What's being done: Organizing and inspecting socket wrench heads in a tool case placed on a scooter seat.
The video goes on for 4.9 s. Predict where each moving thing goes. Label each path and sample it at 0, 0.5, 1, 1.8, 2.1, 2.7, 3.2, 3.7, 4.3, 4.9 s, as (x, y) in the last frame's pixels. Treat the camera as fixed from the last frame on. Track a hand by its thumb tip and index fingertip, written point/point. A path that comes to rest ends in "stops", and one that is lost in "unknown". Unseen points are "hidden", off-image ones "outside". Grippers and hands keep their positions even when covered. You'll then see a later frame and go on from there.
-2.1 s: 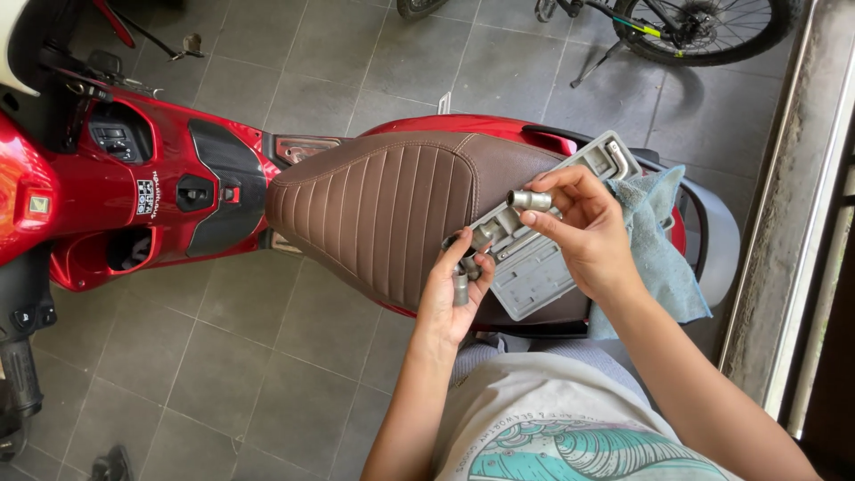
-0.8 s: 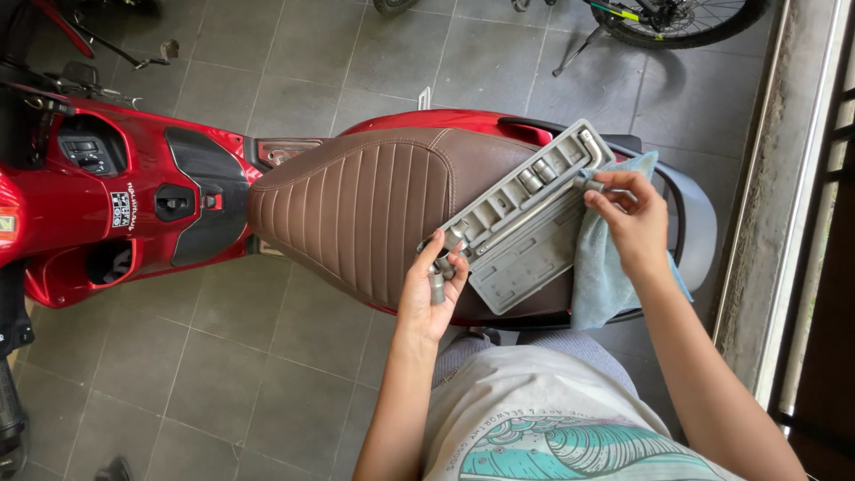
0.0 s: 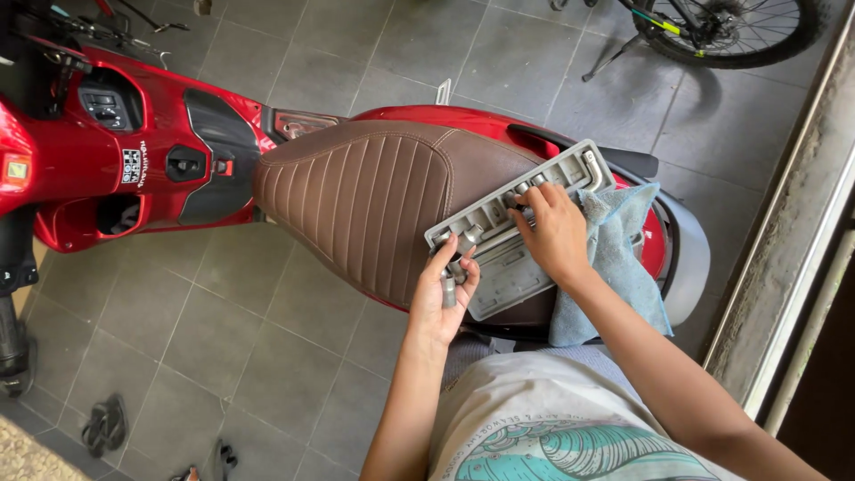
handful of steel sockets: (454, 270) (429, 263) (419, 260) (418, 248) (436, 244) (432, 236) (387, 239) (373, 252) (380, 258) (422, 257)
shiny steel socket: (514, 200) (501, 204) (493, 204) (507, 203) stops
large steel socket: hidden hidden hidden (439, 239) (451, 234) (451, 220) (401, 223) (442, 204) (442, 217) (494, 207)
wide steel socket: hidden hidden hidden (423, 223) (442, 214) (441, 198) (391, 201) (380, 227) (388, 233) (427, 229)
left hand: (451, 238)/(458, 240) (422, 228)/(450, 238) (416, 226)/(432, 230) (408, 209)/(424, 205) (421, 200)/(455, 169) (419, 187)/(431, 178) (374, 194)/(391, 182) (361, 211)/(376, 205) (369, 216)/(387, 211) (402, 217)/(433, 174)
right hand: (512, 213)/(522, 202) (498, 220)/(509, 207) (490, 207)/(497, 196) (521, 200)/(500, 187) (463, 260)/(466, 203) (579, 162)/(556, 159) (400, 241)/(405, 204) (457, 192)/(427, 185) (458, 211)/(452, 201) (511, 203)/(507, 191)

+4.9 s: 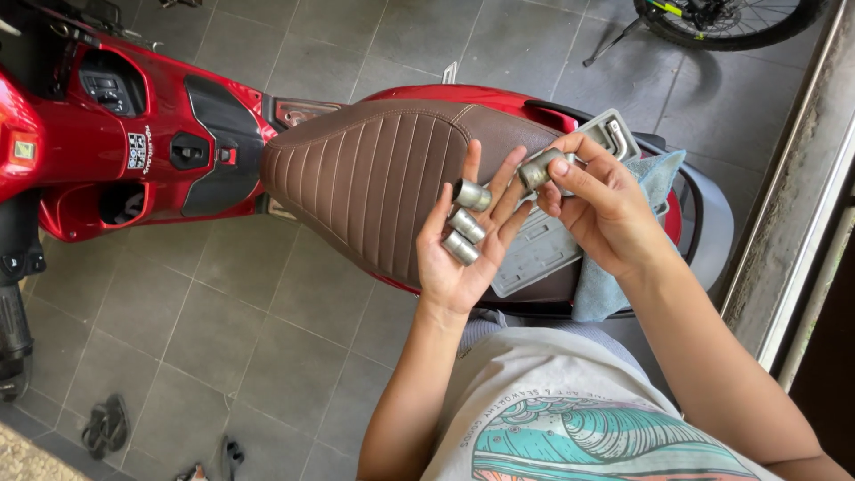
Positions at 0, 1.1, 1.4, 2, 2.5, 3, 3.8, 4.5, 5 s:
handful of steel sockets: (465, 224) (432, 254) (426, 253) (438, 244) (455, 238) (446, 247) (420, 234) (453, 224) (462, 232)
large steel socket: (540, 170) (520, 215) (525, 208) (519, 191) (499, 250) (486, 263) (530, 200) (542, 196) (502, 207)
wide steel socket: (470, 195) (461, 216) (467, 208) (471, 222) (481, 198) (466, 204) (443, 206) (473, 196) (483, 204)
left hand: (445, 183)/(475, 139) (424, 203)/(479, 199) (422, 201)/(479, 182) (434, 200)/(485, 177) (429, 182)/(489, 147) (400, 192)/(472, 154) (380, 183)/(445, 152) (413, 178)/(472, 146) (460, 198)/(478, 157)
right hand: (560, 164)/(553, 154) (479, 230)/(466, 199) (476, 222)/(483, 208) (474, 215)/(460, 195) (478, 273)/(445, 223) (459, 276)/(455, 216) (532, 178)/(506, 190) (522, 178)/(538, 178) (494, 229)/(487, 188)

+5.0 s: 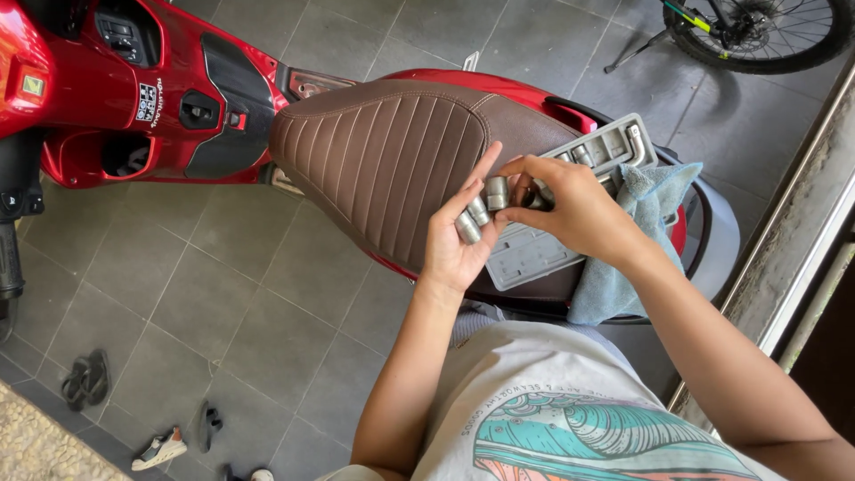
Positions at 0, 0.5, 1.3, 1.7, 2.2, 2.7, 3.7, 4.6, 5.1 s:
handful of steel sockets: (473, 219) (407, 224) (407, 219) (410, 220) (429, 220) (435, 218) (450, 214) (448, 231) (465, 230)
large steel socket: (514, 200) (479, 206) (479, 206) (479, 206) (479, 206) (479, 206) hidden hidden hidden
medium steel socket: hidden hidden hidden hidden (586, 199) (581, 174) (483, 189) (522, 161) (516, 184)
dull stepped steel socket: hidden hidden hidden hidden hidden (598, 181) (533, 197) hidden hidden
left hand: (475, 184)/(497, 145) (403, 193)/(420, 158) (406, 185)/(430, 160) (409, 186)/(431, 160) (424, 184)/(444, 175) (540, 200)/(553, 197) (478, 210)/(471, 212) (457, 193)/(473, 201) (465, 193)/(481, 201)
right hand: (505, 219)/(503, 177) (507, 210)/(501, 176) (507, 215)/(498, 185) (508, 206)/(510, 182) (590, 184)/(581, 173) (576, 187)/(566, 150) (487, 241)/(487, 173) (536, 181)/(534, 140) (524, 200)/(515, 169)

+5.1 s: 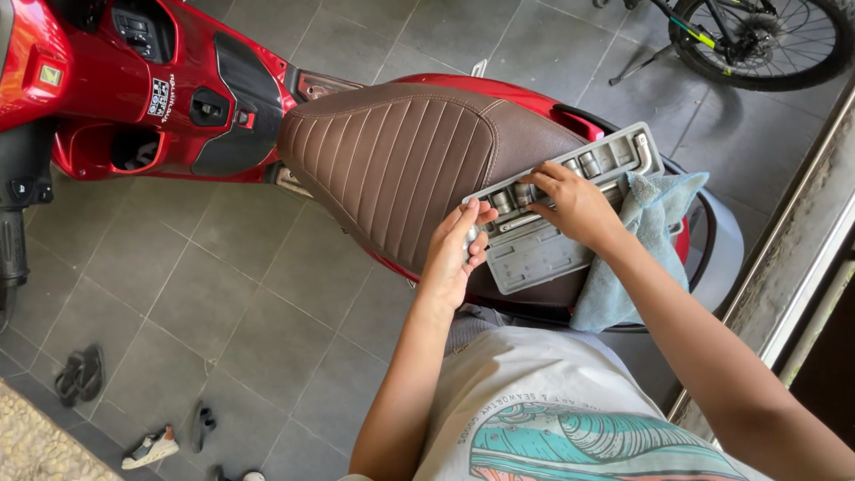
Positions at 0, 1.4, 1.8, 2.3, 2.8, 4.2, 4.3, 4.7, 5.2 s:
handful of steel sockets: (472, 238) (447, 209) (473, 205) (471, 209) (506, 211) (482, 209) (481, 210) (475, 206) (485, 229)
dull stepped steel socket: hidden (590, 179) (548, 192) (529, 174) (558, 174) hidden hidden hidden hidden
left hand: (473, 201)/(488, 209) (461, 200)/(473, 158) (486, 178)/(508, 150) (496, 189)/(511, 162) (494, 159)/(548, 146) (437, 152)/(515, 150) (436, 154)/(515, 153) (433, 159)/(511, 158) (437, 162)/(533, 160)
right hand: (530, 209)/(523, 179) (596, 188)/(603, 172) (566, 179)/(545, 173) (528, 200)/(527, 154) (563, 196)/(575, 171) (480, 250)/(485, 193) (481, 250)/(490, 193) (478, 251)/(489, 198) (486, 265)/(475, 223)

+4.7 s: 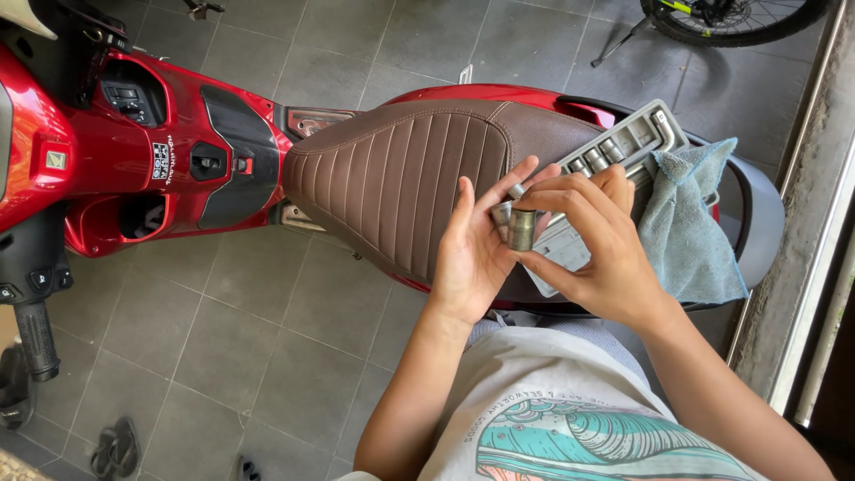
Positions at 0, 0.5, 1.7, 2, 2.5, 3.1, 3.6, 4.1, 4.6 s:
handful of steel sockets: (506, 214) (521, 236) (512, 208) (499, 210) (495, 214) (520, 215) (545, 202) (567, 189) (575, 191)
dull stepped steel socket: hidden hidden (526, 187) (514, 191) (512, 197) (536, 202) (559, 187) (580, 173) (588, 175)
left hand: (458, 175)/(533, 160) (463, 177)/(556, 158) (459, 175)/(524, 151) (450, 175)/(514, 154) (454, 175)/(517, 165) (484, 178)/(539, 171) (509, 166)/(562, 158) (530, 156)/(579, 145) (538, 161)/(584, 145)
right hand: (519, 260)/(525, 204) (526, 271)/(510, 231) (599, 187)/(601, 163) (585, 189)/(588, 150) (597, 177)/(622, 163) (624, 175)/(639, 164) (609, 162)/(631, 147) (613, 157)/(634, 144) (621, 162)/(641, 148)

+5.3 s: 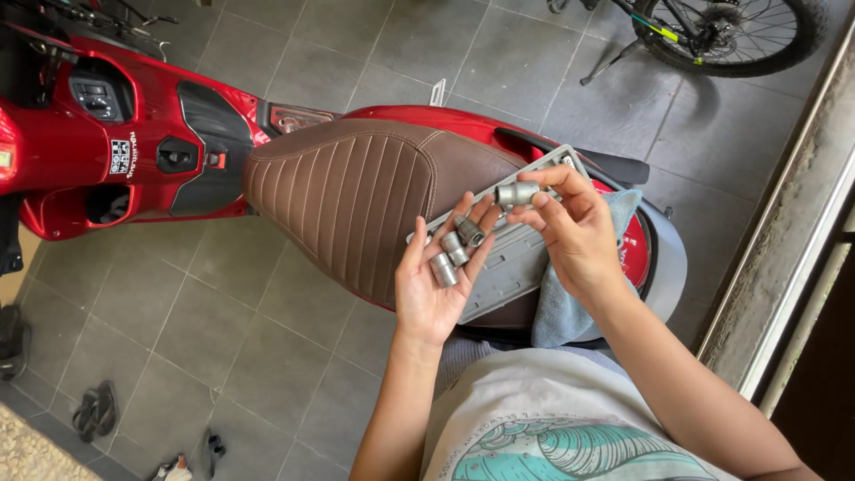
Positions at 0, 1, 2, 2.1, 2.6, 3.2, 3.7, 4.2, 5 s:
handful of steel sockets: (454, 250) (456, 249) (453, 266) (452, 268) (452, 273) (427, 270) (419, 270) (421, 279) (443, 253)
stepped steel socket: (516, 195) (497, 213) (505, 225) (506, 227) (501, 238) (495, 246) (492, 260) (494, 271) (517, 200)
dull stepped steel socket: (469, 231) (472, 229) (469, 244) (469, 246) (469, 251) hidden hidden hidden (455, 240)
left hand: (416, 216)/(469, 195) (416, 212)/(476, 189) (411, 229)/(471, 204) (411, 230)/(470, 205) (410, 236)/(471, 206) (465, 265)/(467, 240) (466, 262)/(469, 242) (470, 269)/(476, 261) (428, 222)/(456, 212)
right hand: (537, 194)/(527, 179) (501, 246)/(521, 218) (508, 255)/(534, 231) (508, 258)/(534, 235) (499, 270)/(528, 245) (504, 275)/(522, 242) (489, 302)/(520, 262) (486, 307)/(500, 241) (517, 222)/(520, 189)

